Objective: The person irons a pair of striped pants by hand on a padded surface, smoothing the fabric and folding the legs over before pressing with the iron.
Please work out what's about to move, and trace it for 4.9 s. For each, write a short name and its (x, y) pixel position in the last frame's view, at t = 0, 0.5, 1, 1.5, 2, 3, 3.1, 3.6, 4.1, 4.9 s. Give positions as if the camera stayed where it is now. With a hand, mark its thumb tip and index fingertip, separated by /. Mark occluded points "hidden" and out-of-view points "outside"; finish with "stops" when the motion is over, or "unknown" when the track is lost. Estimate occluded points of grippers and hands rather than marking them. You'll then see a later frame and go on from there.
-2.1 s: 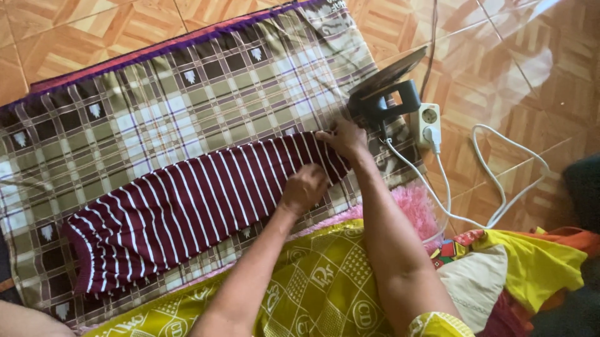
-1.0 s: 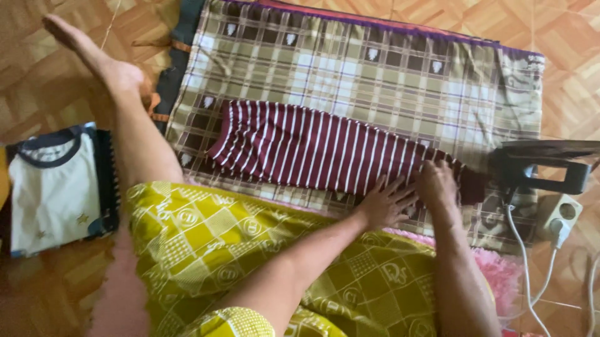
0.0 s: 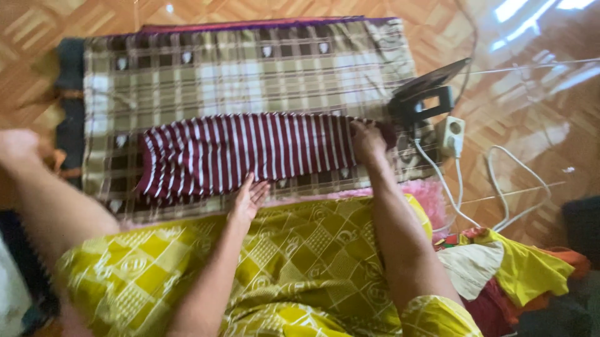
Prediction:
left hand: (252, 172)/(258, 181) (263, 171)/(256, 179) (270, 177)/(268, 180) (240, 157)/(238, 161) (255, 143)/(228, 136) (151, 160)/(148, 163) (146, 167)/(142, 171) (167, 158)/(164, 153) (240, 193)/(241, 193) (243, 188)/(242, 191)
right hand: (356, 135)/(353, 124) (385, 135)/(400, 134) (359, 127)/(366, 117) (341, 133)/(345, 130) (366, 130)/(371, 131) (355, 142)/(362, 140) (354, 142)/(362, 141) (358, 142)/(364, 140) (367, 143)/(372, 142) (342, 133)/(346, 130)

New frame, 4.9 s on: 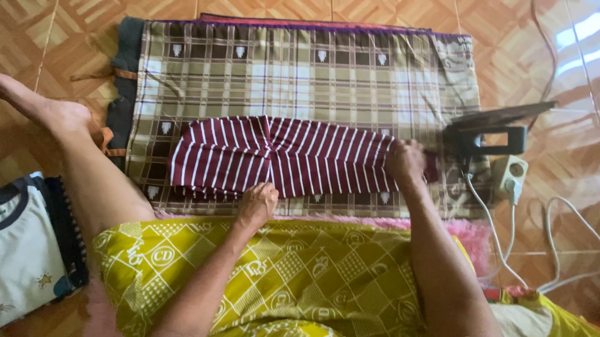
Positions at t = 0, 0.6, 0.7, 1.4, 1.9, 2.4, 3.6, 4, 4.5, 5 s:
left hand: (275, 195)/(273, 198) (203, 141)/(193, 132) (203, 147)/(199, 139) (192, 147)/(189, 144) (266, 198)/(266, 202) (272, 195)/(272, 201) (187, 141)/(179, 139) (186, 132)/(186, 138) (191, 136)/(181, 130) (222, 115)/(223, 116)
right hand: (386, 155)/(391, 152) (275, 116)/(291, 112) (271, 117)/(286, 115) (263, 120)/(264, 119) (283, 116)/(285, 119) (277, 120)/(278, 120) (248, 119)/(252, 120) (244, 111)/(250, 111) (239, 116)/(248, 114) (284, 120)/(289, 119)

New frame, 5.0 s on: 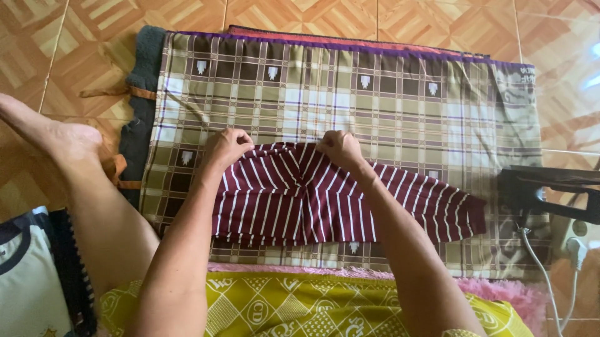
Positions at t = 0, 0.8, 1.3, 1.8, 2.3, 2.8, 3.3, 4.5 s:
left hand: (252, 147)/(252, 146) (234, 153)/(235, 152) (226, 158)/(228, 154) (218, 157)/(218, 154) (219, 157)/(219, 154) (216, 157)/(211, 150) (268, 141)/(269, 137) (357, 204)/(356, 180)
right hand: (317, 150)/(322, 149) (295, 144)/(303, 142) (286, 147)/(290, 141) (279, 145)/(285, 141) (271, 145)/(276, 141) (256, 144)/(269, 139) (365, 170)/(373, 166) (478, 207)/(489, 204)

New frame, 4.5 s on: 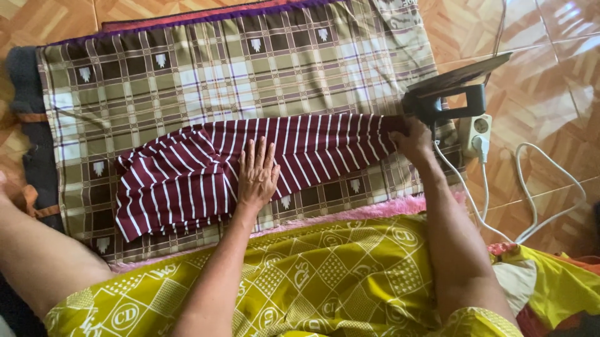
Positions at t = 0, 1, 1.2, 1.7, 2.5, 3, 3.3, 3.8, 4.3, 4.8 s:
dark clothes iron with white cord: (450, 94) (450, 94) (450, 94) (450, 94) (450, 94) (448, 90) (470, 76) (306, 154) (345, 142) (359, 146)
left hand: (279, 166)/(273, 144) (346, 174)/(343, 157) (335, 145)/(337, 133) (338, 116)/(336, 116) (364, 159)/(357, 126) (375, 159)/(366, 127) (377, 160)/(369, 128) (280, 222)/(257, 196) (277, 221)/(260, 198) (277, 223)/(261, 199)
right hand: (391, 136)/(400, 130) (385, 141)/(397, 145) (390, 143)/(395, 139) (393, 147)/(397, 150) (415, 133)/(417, 135) (465, 94)/(474, 101) (479, 77)/(502, 83) (295, 147)/(301, 141) (338, 120)/(352, 126) (368, 129)/(367, 135)

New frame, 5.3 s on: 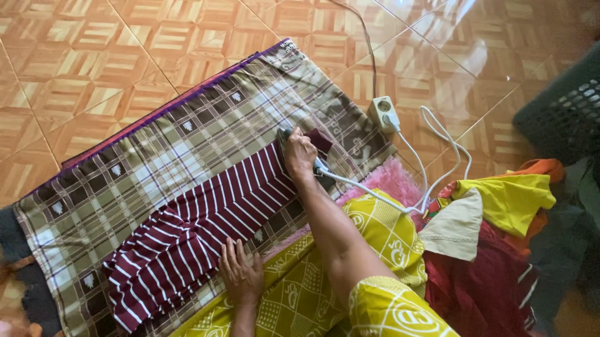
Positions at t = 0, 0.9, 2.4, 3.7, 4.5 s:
dark clothes iron with white cord: (297, 154) (309, 141) (276, 161) (226, 170) (243, 188)
left hand: (256, 253)/(237, 239) (254, 253)/(235, 238) (251, 254)/(235, 240) (236, 243)/(244, 245) (237, 250)/(245, 249)
right hand: (296, 137)/(296, 139) (296, 122)/(307, 127) (253, 157)/(264, 146) (199, 185)/(209, 166) (224, 208)/(230, 190)

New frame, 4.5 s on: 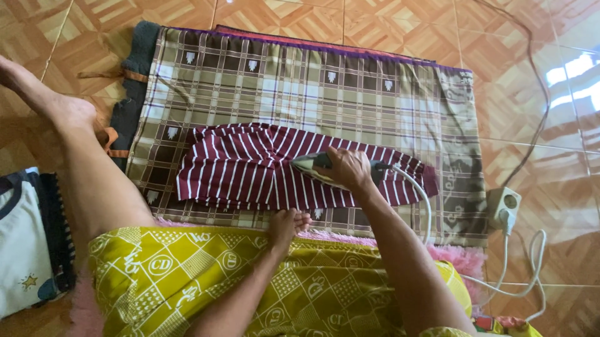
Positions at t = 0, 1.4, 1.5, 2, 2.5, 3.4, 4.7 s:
dark clothes iron with white cord: (338, 168) (331, 192) (325, 190) (300, 189) (279, 192) (275, 197) (262, 200)
left hand: (292, 211)/(297, 215) (247, 175)/(246, 171) (244, 169)/(243, 165) (245, 158)/(247, 153) (222, 190)/(220, 182) (208, 160)/(209, 161) (188, 187)/(190, 190)
right hand: (315, 172)/(331, 162) (308, 191)/(323, 181) (302, 195)/(315, 180) (277, 196)/(288, 180) (251, 201)/(266, 184) (248, 200)/(265, 184) (234, 209)/(247, 189)

